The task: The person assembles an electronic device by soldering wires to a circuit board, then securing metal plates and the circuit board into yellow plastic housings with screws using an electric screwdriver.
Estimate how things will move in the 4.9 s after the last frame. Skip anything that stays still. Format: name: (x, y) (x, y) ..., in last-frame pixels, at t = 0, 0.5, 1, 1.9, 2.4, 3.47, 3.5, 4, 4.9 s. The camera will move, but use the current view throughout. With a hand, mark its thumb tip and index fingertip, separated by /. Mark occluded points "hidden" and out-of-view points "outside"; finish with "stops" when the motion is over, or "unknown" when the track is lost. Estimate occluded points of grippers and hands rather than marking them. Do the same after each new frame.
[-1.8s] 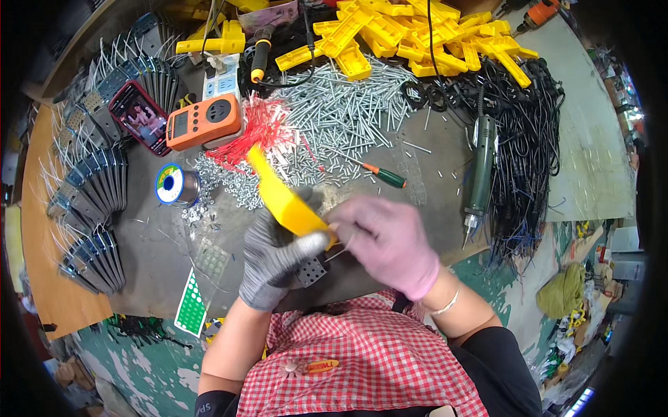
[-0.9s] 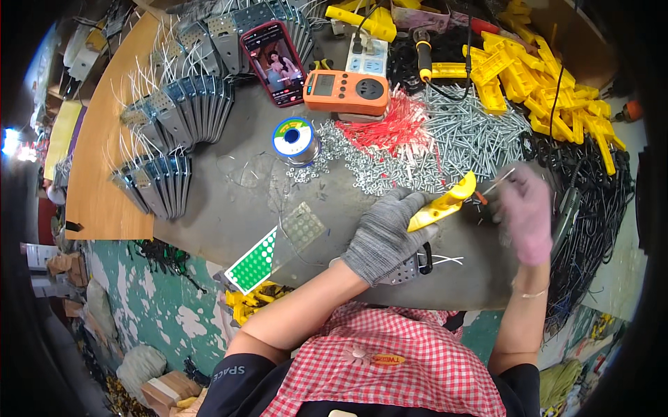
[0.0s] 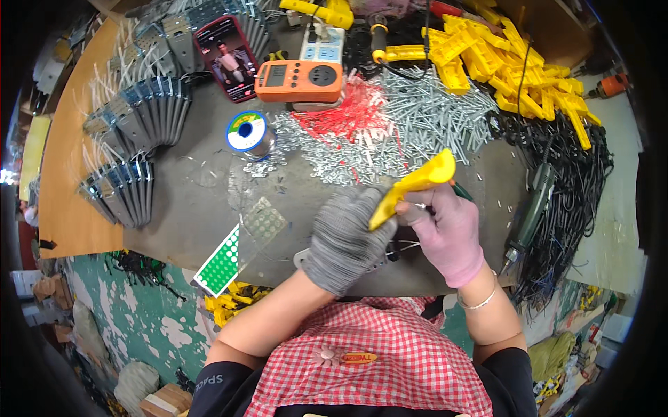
yellow plastic housing: (410, 188) (453, 204) (456, 219) (406, 242) (399, 240) (396, 243) (396, 242) (390, 239) (387, 241)
metal heating plate with perforated bracket and white leads: (365, 261) (365, 261) (345, 256) (342, 259) (334, 257) (331, 255) (330, 256) (324, 255) (321, 255)
dark green electric screwdriver: (532, 210) (532, 210) (532, 210) (532, 210) (532, 210) (482, 226) (482, 225) (480, 220) (479, 221)
left hand: (399, 222)/(385, 186) (422, 241)/(420, 212) (389, 273)/(395, 224) (375, 281)/(382, 230) (368, 278)/(383, 239) (367, 277)/(377, 241) (368, 277)/(378, 241) (310, 176)/(307, 172) (346, 250)/(349, 239)
right hand: (404, 205)/(409, 193) (448, 228)/(430, 206) (472, 238)/(475, 214) (428, 264)/(426, 242) (513, 210)/(541, 188) (516, 209)/(504, 193) (514, 211)/(502, 194) (515, 207)/(501, 182) (515, 208)/(503, 189)

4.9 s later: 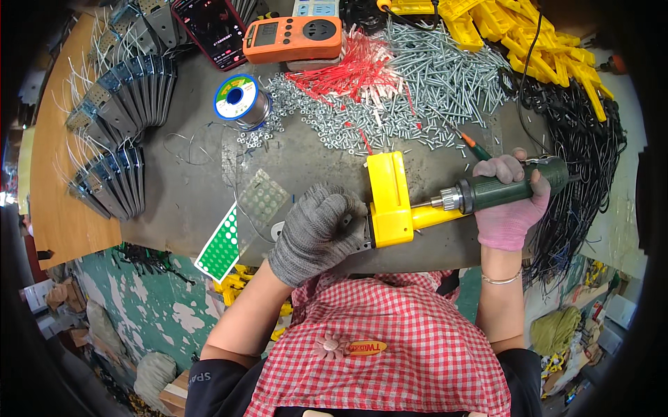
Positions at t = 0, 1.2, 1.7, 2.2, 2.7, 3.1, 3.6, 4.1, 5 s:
yellow plastic housing: (400, 211) (402, 213) (388, 213) stops
metal heating plate with perforated bracket and white leads: (327, 230) (331, 227) (308, 215) stops
dark green electric screwdriver: (499, 189) (514, 212) (492, 223) (491, 230) stops
left hand: (355, 223)/(358, 211) (323, 149)/(318, 144) (341, 243)/(338, 238) (345, 245)/(340, 242) (344, 245)/(338, 237) (345, 244)/(340, 236) (347, 245)/(336, 236) (346, 246)/(341, 237) (346, 245)/(343, 235)
right hand: (539, 176)/(525, 154) (562, 202)/(549, 175) (540, 212)/(526, 184) (538, 222)/(526, 199) (536, 221)/(526, 199) (537, 219)/(525, 191) (538, 221)/(526, 197) stops

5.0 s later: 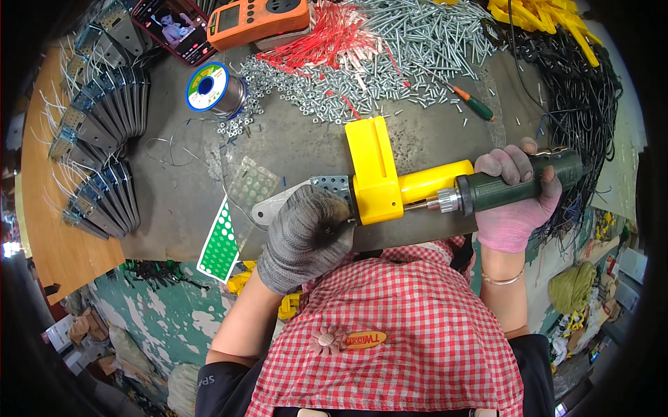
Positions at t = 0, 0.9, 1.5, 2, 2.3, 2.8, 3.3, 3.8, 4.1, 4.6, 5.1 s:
yellow plastic housing: (387, 183) (379, 183) (392, 178) (412, 191) (409, 200) (410, 191) (400, 204) stops
metal heating plate with perforated bracket and white leads: (303, 195) (302, 192) (329, 186) (322, 196) (318, 212) (335, 198) (317, 194) stops
dark green electric screwdriver: (503, 185) (516, 183) (529, 47) (519, 44) stops
black power cord: hidden hidden hidden (603, 72) (616, 106) (524, 170) (526, 174) (520, 126) (510, 130) (520, 138) (520, 135)
short white insulating sleeve: hidden hidden (362, 125) (362, 125) (362, 125) (362, 125) (362, 125) (374, 132) (381, 137) (395, 145) (401, 150)
left hand: (348, 223)/(343, 212) (343, 224)/(336, 219) (318, 220)/(321, 186) (303, 224)/(308, 193) (318, 237)/(319, 210) (375, 218)/(360, 162) (376, 193)/(365, 156) (371, 152)/(362, 138) (396, 162)/(385, 143) (389, 169)/(384, 148) (392, 172)/(385, 151)
right hand: (553, 172)/(535, 148) (548, 173)/(531, 148) (524, 64)/(533, 43) (606, 85)/(609, 93) unknown

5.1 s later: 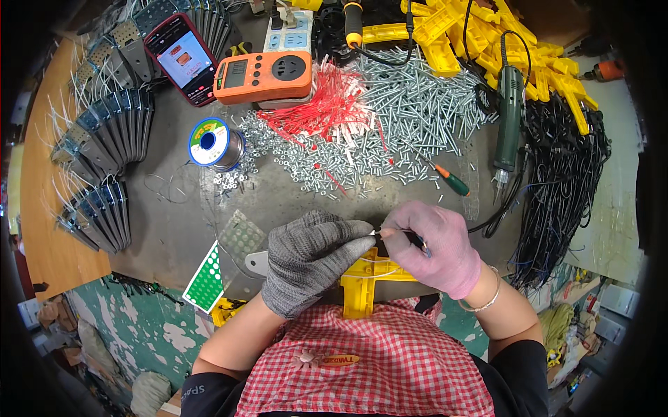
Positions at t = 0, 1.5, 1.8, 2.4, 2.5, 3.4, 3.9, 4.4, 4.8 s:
metal heating plate with perforated bracket and white leads: (294, 267) (294, 267) (294, 267) (294, 267) (294, 267) (294, 267) (307, 257) (276, 256) (276, 256)
black power cord: (484, 225) (491, 227) (492, 218) (486, 225) (486, 225) (483, 220) (476, 241) (468, 227) (490, 201)
short white insulating sleeve: (374, 232) (411, 216) hidden hidden hidden hidden hidden hidden hidden
left hand: (365, 246)/(362, 227) (351, 160)/(352, 146) (354, 186)/(358, 170) (367, 230)/(370, 210) (366, 232)/(370, 215) (369, 236)/(378, 196) (344, 323)/(350, 292) (338, 280)/(338, 259) (326, 167)/(324, 156)
right hand: (390, 236)/(391, 231) (407, 196)/(405, 206) (409, 194)/(398, 202) (396, 221)/(393, 223) (396, 222)/(394, 223) (380, 242)/(382, 220) (395, 259)/(404, 249) (390, 194)/(399, 183) (377, 196)/(374, 194)

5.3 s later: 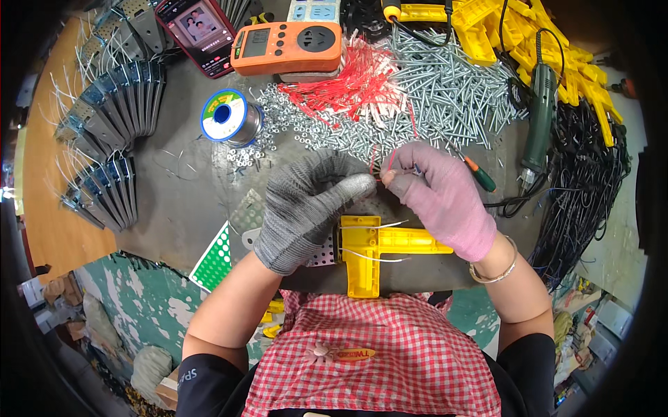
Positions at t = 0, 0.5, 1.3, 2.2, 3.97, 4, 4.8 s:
yellow plastic housing: (372, 246) (372, 246) (372, 246) (372, 246) (372, 246) (372, 246) (384, 239)
black power cord: (499, 204) (512, 223) (505, 219) (493, 208) (517, 216) (517, 218) (513, 228)
small indicator light with red wires: (381, 167) (389, 221) (391, 213) hidden (361, 215) (368, 215) (369, 223)
left hand: (367, 185)/(365, 173) (367, 247)/(365, 226) (374, 226)/(376, 213) (384, 237)/(373, 230) (352, 263)/(352, 251) (355, 257)/(354, 247) (375, 260)/(387, 251)
right hand: (388, 176)/(386, 178) (401, 225)/(405, 217) (417, 212)/(413, 200) (402, 235)/(397, 219) (401, 210)/(401, 204) (399, 210)/(400, 204) (411, 224)/(407, 214)

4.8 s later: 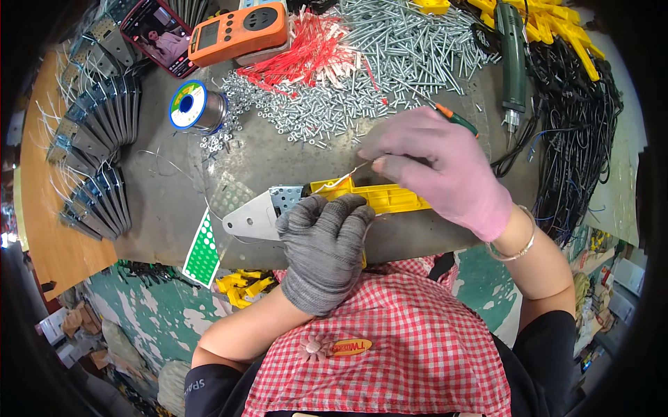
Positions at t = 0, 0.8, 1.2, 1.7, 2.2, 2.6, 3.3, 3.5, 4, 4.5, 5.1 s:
yellow plastic housing: (363, 201) (346, 208) stops
metal heating plate with perforated bracket and white leads: (268, 213) (253, 212) stops
black power cord: (499, 164) (482, 168) (478, 168) (478, 169) (476, 175) (478, 173) (441, 185) stops
small indicator light with red wires: (338, 181) (353, 189) (351, 187) (348, 185) (341, 188) (355, 187) (310, 211) (310, 211) (310, 211) hidden hidden
black and orange soldering iron: hidden hidden hidden hidden hidden hidden hidden hidden outside (378, 61) (353, 68)
thin strand of solder wire: (213, 214) (213, 214) (213, 214) (213, 214) (213, 214) (213, 214) (200, 205) (196, 202) (195, 208) (191, 190) (183, 185)
left hand: (358, 226)/(367, 212) (363, 229)/(367, 209) (364, 227)/(363, 207) (360, 238)/(368, 222) (352, 240)/(360, 231) (355, 229)/(358, 216) (285, 243)/(288, 188) (263, 251)/(256, 231) (237, 247)/(234, 239) (343, 213)/(337, 196) (331, 202)/(336, 191)
right hand: (380, 173)/(375, 163) (396, 207)/(398, 206) (397, 226)/(406, 222) (397, 219)/(396, 212) (391, 234)/(388, 220) (394, 233)/(391, 220) (312, 2)/outside outside outside (378, 44)/(359, 19) (335, 28)/(352, 49)

